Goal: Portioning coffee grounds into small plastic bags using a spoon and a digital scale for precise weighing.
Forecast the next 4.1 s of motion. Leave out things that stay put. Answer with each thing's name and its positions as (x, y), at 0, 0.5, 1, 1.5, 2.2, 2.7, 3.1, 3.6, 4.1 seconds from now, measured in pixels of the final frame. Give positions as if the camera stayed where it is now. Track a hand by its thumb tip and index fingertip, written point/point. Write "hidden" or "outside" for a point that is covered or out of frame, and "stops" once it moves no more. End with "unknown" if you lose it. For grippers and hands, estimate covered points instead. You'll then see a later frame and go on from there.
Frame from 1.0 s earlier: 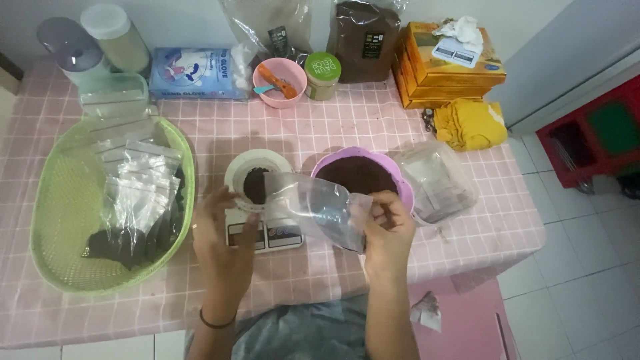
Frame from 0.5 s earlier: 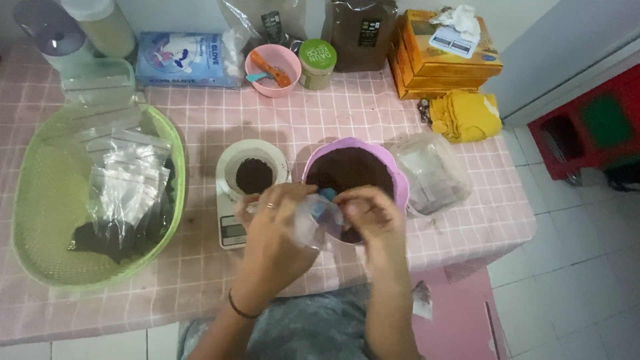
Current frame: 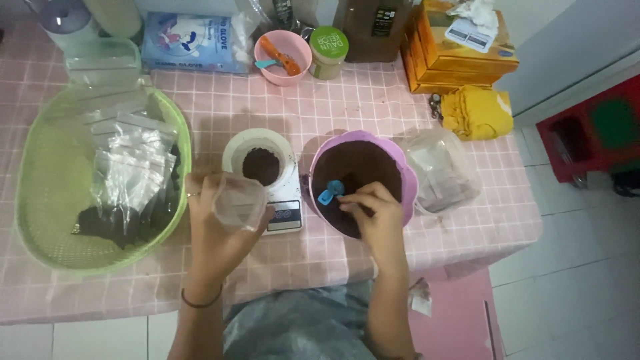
small clear plastic bag: (240, 203) (197, 205) (207, 201) (209, 200) (245, 181) (201, 192) (203, 194) (228, 192) (244, 182)
teal plastic spoon: (343, 199) (379, 170) (271, 165) (271, 172) (267, 187) (269, 166) (262, 181) (278, 174) (254, 190)
left hand: (275, 206)/(242, 186) (219, 193)/(199, 165) (225, 200)/(222, 179) (240, 196)/(224, 177) (259, 189)/(231, 165) (231, 184)/(214, 169) (219, 185)/(209, 165) (251, 193)/(225, 171) (259, 190)/(230, 160)
right hand: (344, 203)/(341, 202) (391, 177)/(389, 169) (281, 186)/(277, 178) (284, 184)/(279, 177) (286, 198)/(284, 187) (285, 186)/(283, 176) (269, 189)/(267, 182) (298, 182)/(294, 176) (277, 206)/(273, 198)

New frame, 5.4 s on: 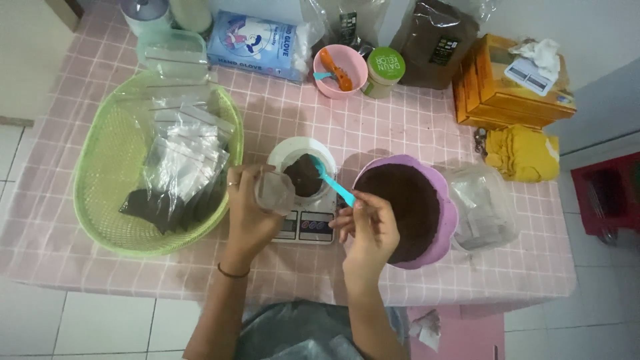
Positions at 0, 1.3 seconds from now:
small clear plastic bag: (274, 193) (258, 197)
teal plastic spoon: (333, 183) (305, 195)
right hand: (359, 203)/(355, 195) (319, 211)/(318, 207)

